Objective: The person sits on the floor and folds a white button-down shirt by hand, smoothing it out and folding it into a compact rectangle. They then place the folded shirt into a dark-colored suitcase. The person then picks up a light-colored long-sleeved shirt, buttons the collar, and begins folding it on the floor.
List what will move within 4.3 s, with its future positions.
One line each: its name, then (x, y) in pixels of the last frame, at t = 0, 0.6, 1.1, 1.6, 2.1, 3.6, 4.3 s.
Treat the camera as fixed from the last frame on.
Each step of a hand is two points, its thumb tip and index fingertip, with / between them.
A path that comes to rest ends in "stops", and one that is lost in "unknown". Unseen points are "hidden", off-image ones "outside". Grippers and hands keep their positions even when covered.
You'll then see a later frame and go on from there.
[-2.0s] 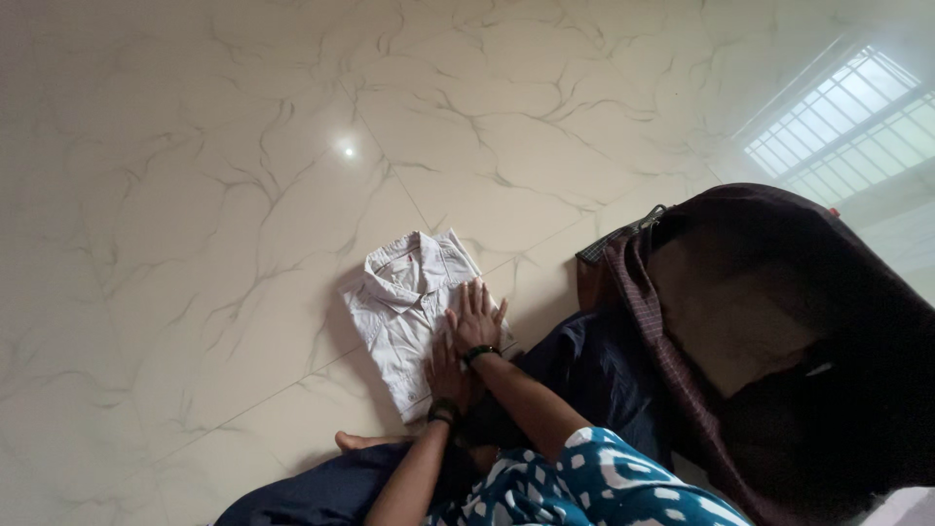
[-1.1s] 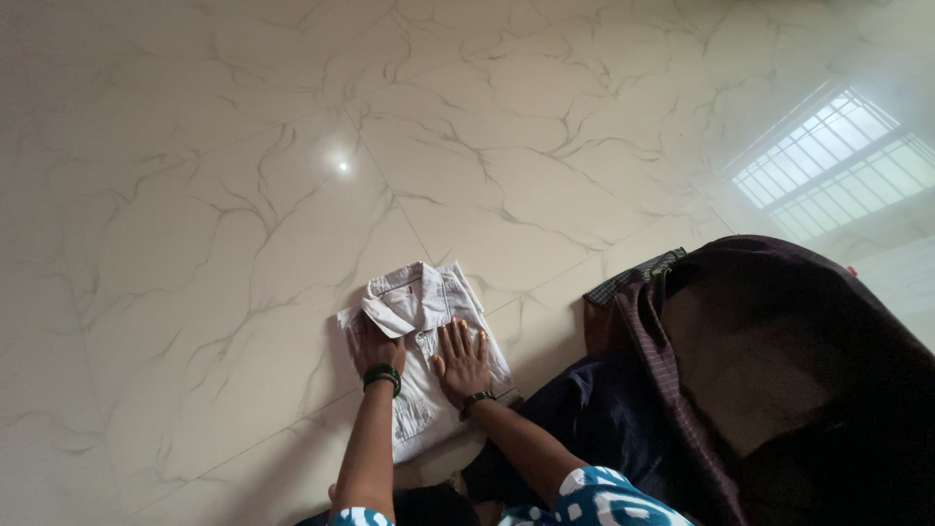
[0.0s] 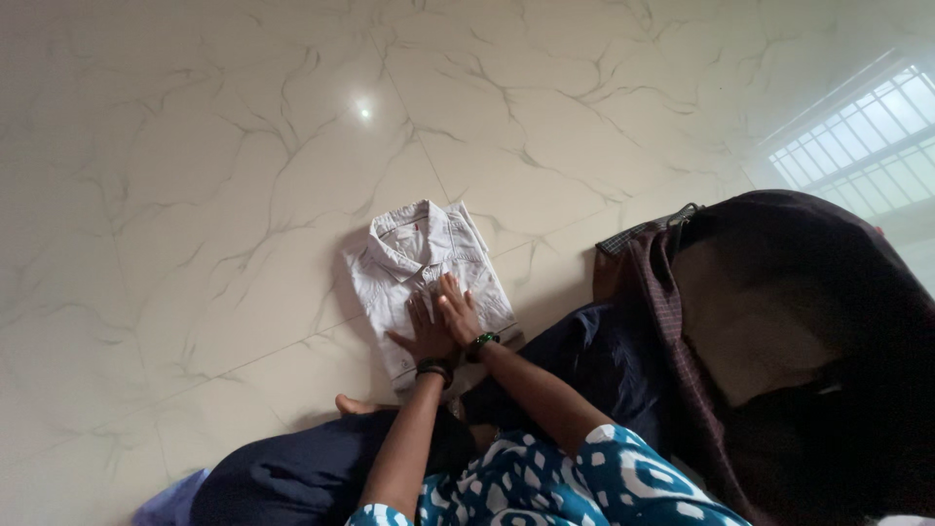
white button-down shirt: (427, 295) (417, 273) (420, 287) (424, 286) (425, 293) (429, 310) (420, 309)
left hand: (453, 320)/(431, 292) (425, 310)/(411, 279) (418, 318)/(375, 302) (435, 316)/(404, 291) (470, 341)/(434, 303) (441, 332)/(421, 307) (410, 319)/(367, 303)
right hand: (440, 299)/(440, 277) (424, 310)/(423, 278) (453, 296)/(474, 273) (462, 289)/(488, 268) (434, 277)/(445, 252) (442, 327)/(453, 294) (437, 314)/(448, 280)

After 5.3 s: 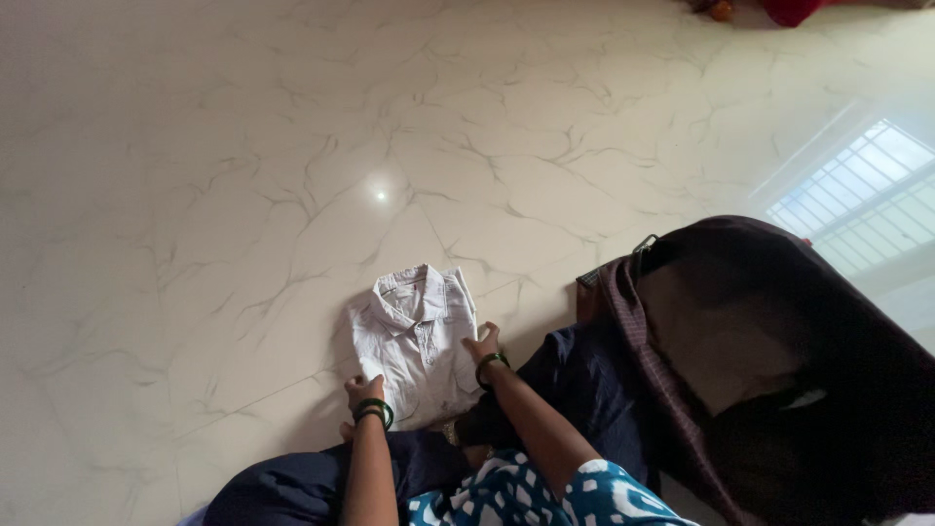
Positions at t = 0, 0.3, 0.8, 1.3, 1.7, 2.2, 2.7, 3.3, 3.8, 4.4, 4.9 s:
white button-down shirt: (419, 348) (425, 344) (468, 370) (665, 376) (776, 426) (735, 418) (736, 406) stops
left hand: (385, 369)/(356, 372) (409, 360)/(395, 355) (397, 361)/(406, 363) (576, 348)/(577, 335) (741, 381)/(739, 342) (679, 406)/(667, 363) (658, 401)/(669, 373) (644, 409)/(637, 410) (721, 396)/(728, 363) outside/(319, 507) outside
right hand: (458, 336)/(483, 318) (454, 343)/(456, 333) (517, 360)/(506, 347) (742, 427)/(727, 403) (819, 482)/(810, 476) (757, 465)/(782, 479) (661, 383)/(691, 370) (644, 374)/(690, 362) (709, 361)/(719, 335) outside outside

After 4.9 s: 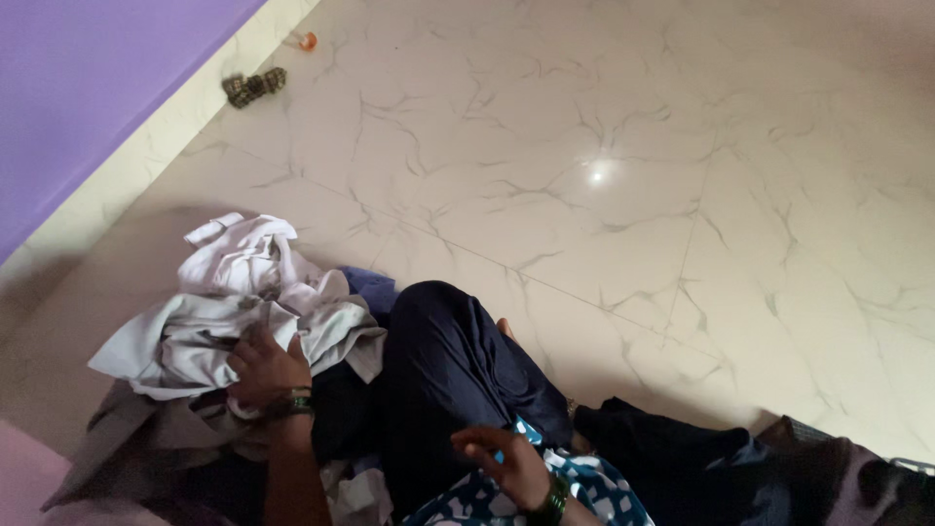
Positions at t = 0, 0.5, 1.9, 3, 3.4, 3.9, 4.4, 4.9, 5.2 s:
light grey polo shirt: (234, 343) (390, 301) (550, 429) (652, 439) (630, 403) (622, 384) (604, 406) (588, 411) (590, 411)
left hand: (300, 336)/(259, 321) (470, 375)/(472, 360) (427, 388)/(422, 381) (563, 500)/(554, 489) (598, 505)/(559, 487) (600, 420)/(611, 396) (587, 474)/(589, 469) (575, 361)/(573, 353) (574, 365)/(576, 359)
right hand: (467, 447)/(454, 438) (539, 406)/(514, 397) (708, 393)/(683, 372) (768, 397)/(795, 383) (559, 429)/(560, 423) (629, 364)/(647, 352) (639, 374)/(643, 375) (615, 375)/(628, 369) (602, 372)/(617, 361)

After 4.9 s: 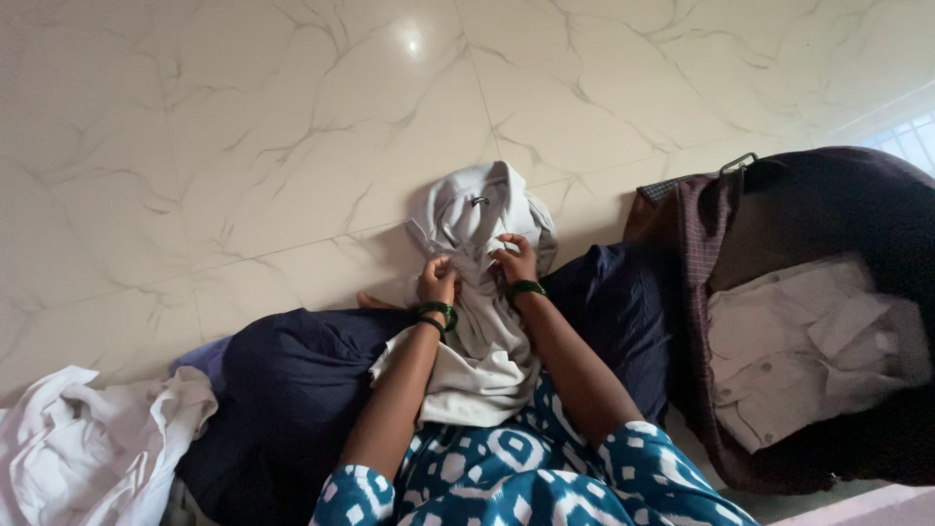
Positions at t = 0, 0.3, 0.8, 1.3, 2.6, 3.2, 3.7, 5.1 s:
left hand: (455, 266)/(450, 260) (458, 269)/(457, 262) (461, 261)/(457, 260) (461, 262)/(459, 260) (475, 273)/(468, 263) (465, 265)/(458, 267) (475, 264)/(472, 264) (468, 259)/(451, 259)
right hand: (494, 251)/(502, 237) (479, 260)/(485, 240) (470, 267)/(473, 249) (478, 263)/(475, 242) (478, 269)/(480, 240) (478, 266)/(475, 243) (477, 260)/(473, 242) (470, 263)/(468, 248)

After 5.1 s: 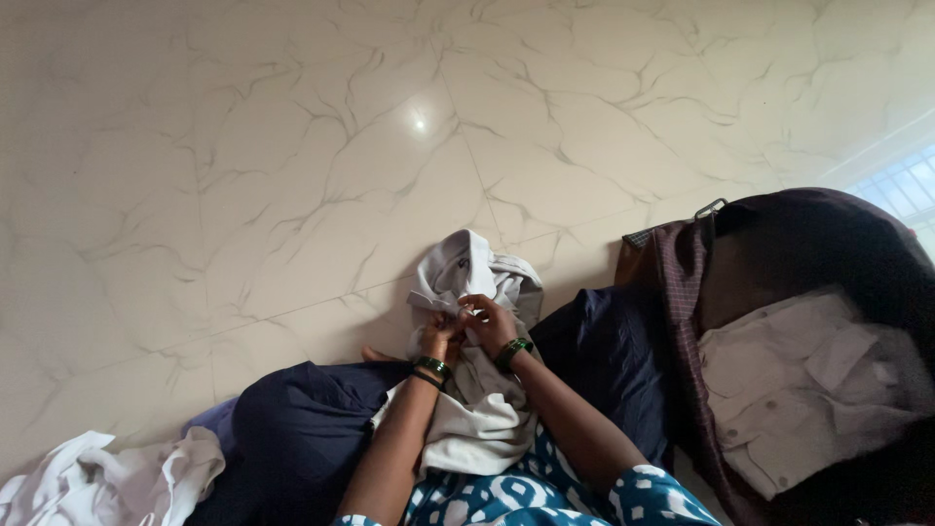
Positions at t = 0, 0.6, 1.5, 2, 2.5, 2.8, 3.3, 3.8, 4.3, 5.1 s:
light grey polo shirt: (472, 362) (476, 373) (467, 395) (471, 350) (479, 86) (467, 192) (476, 204) (436, 215) (433, 217) (412, 246)
left hand: (463, 314)/(448, 315) (490, 344)/(490, 331) (452, 354)/(458, 347) (398, 276)/(399, 269) (284, 81)/(224, 77) (219, 279)/(208, 284) (479, 368)/(472, 326) (332, 292)/(296, 288) (453, 350)/(450, 313) (298, 341)/(283, 344)
right hand: (465, 318)/(463, 304) (496, 288)/(504, 276) (522, 367)/(505, 343) (521, 270)/(518, 238) (716, 61)/(706, 51) (539, 311)/(529, 282) (531, 313)/(538, 307) (448, 362)/(438, 348) (547, 260)/(541, 234) (531, 280)/(548, 262)

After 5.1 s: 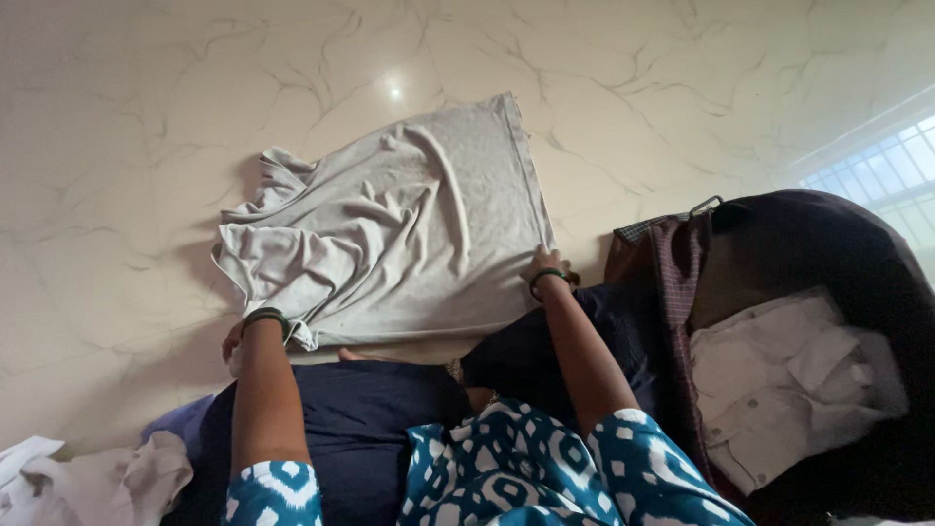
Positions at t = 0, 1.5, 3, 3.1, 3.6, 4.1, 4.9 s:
light grey polo shirt: (397, 234) (419, 255) (434, 210) (434, 208) (426, 203) (429, 202) (407, 211)
left hand: (275, 333)/(259, 336) (340, 256)/(321, 255) (303, 289)/(285, 274) (288, 252)/(269, 245) (316, 325)/(282, 303) (252, 277)/(238, 277) (271, 307)/(241, 302)
right hand: (522, 271)/(539, 252) (510, 251)/(509, 252) (598, 220)/(595, 216) (610, 202)/(605, 194) (591, 241)/(612, 222) (578, 243)/(580, 219) (581, 265)/(594, 250)

